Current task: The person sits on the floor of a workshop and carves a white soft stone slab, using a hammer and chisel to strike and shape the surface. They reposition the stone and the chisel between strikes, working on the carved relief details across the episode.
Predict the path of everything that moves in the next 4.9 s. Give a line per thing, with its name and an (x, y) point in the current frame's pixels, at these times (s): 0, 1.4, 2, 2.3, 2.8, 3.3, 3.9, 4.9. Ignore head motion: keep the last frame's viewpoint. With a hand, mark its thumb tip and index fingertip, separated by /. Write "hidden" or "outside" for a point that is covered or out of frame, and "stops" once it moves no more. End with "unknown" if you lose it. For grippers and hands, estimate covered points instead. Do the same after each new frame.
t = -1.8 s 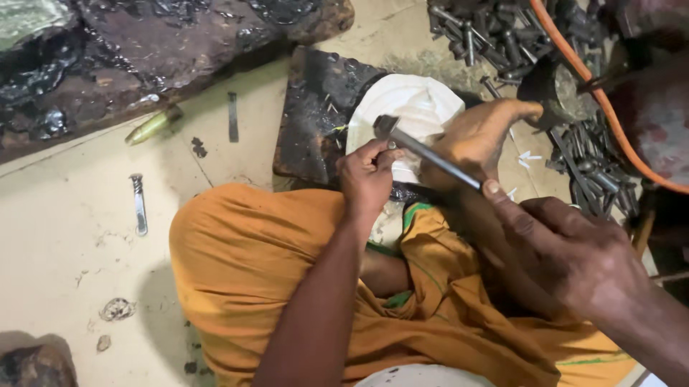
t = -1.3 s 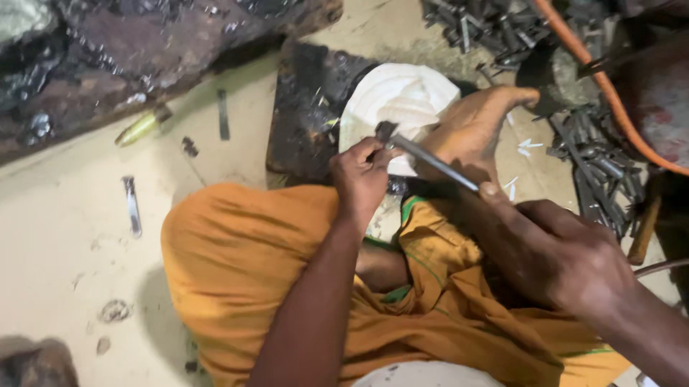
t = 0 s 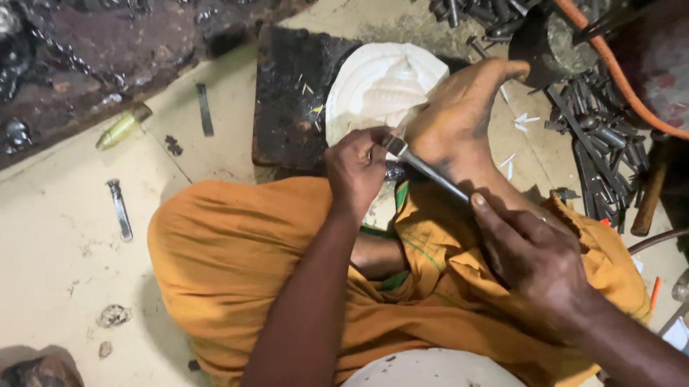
small dark-handled hammer: (441, 181) (442, 171) (453, 177) (447, 226) (398, 304) (359, 288) stops
small steel chisel: (385, 148) (396, 139) (397, 138) (338, 97) (240, 124) (254, 131) hidden hidden
white carved relief slab: (384, 97) (384, 97) (384, 97) (384, 97) (384, 97) (384, 97) (394, 103) (400, 118)
black pitch-coated board: (323, 102) (323, 102) (323, 102) (323, 102) (323, 102) (323, 102) (375, 108) (382, 125)
left hand: (377, 142)/(387, 126) (388, 139)/(392, 132) (389, 141)/(394, 136) (320, 107)/(318, 104) (231, 109)/(235, 117) (242, 101)/(239, 101) (264, 85)/(263, 98) (278, 124)/(267, 123)
right hand: (494, 231)/(492, 201) (481, 229)/(482, 194) (478, 226)/(480, 192) (469, 250)/(472, 215) (463, 277)/(464, 236) (483, 248)/(481, 208) (547, 190)/(547, 175) (544, 187)/(533, 196)

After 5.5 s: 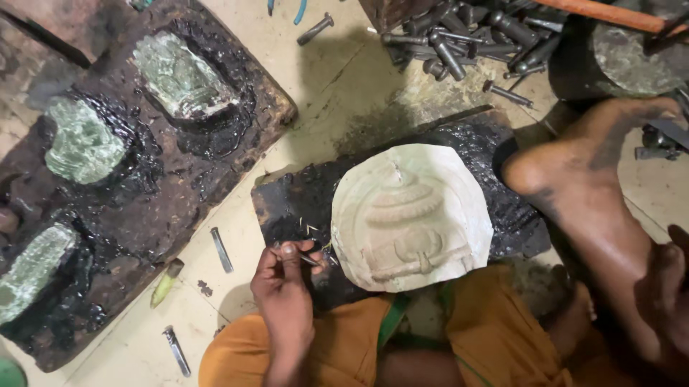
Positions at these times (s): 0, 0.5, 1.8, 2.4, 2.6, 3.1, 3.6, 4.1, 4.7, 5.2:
small dark-handled hammer: outside outside outside outside outside outside outside outside (599, 364) (603, 195)
small steel chisel: (304, 257) (306, 241) hidden hidden hidden (150, 366) stops
flat-tipped steel chisel: (177, 350) (177, 350) (177, 350) hidden hidden hidden hidden (259, 232) (419, 183) (447, 188)
black pitch-coated board: (398, 213) (398, 213) (398, 213) (398, 213) (398, 213) (411, 221) (410, 214) (396, 219) stops
left hand: (291, 246)/(304, 249) (315, 230)/(310, 219) (354, 255)/(339, 221) (178, 307)/(153, 311) (189, 304)/(177, 302) (292, 176)/(278, 140) (308, 198)/(298, 178) (272, 184)/(269, 181) (435, 168)/(435, 159) (446, 199)/(445, 201)
right hand: (641, 257)/(642, 247) (647, 232)/(646, 223) unknown

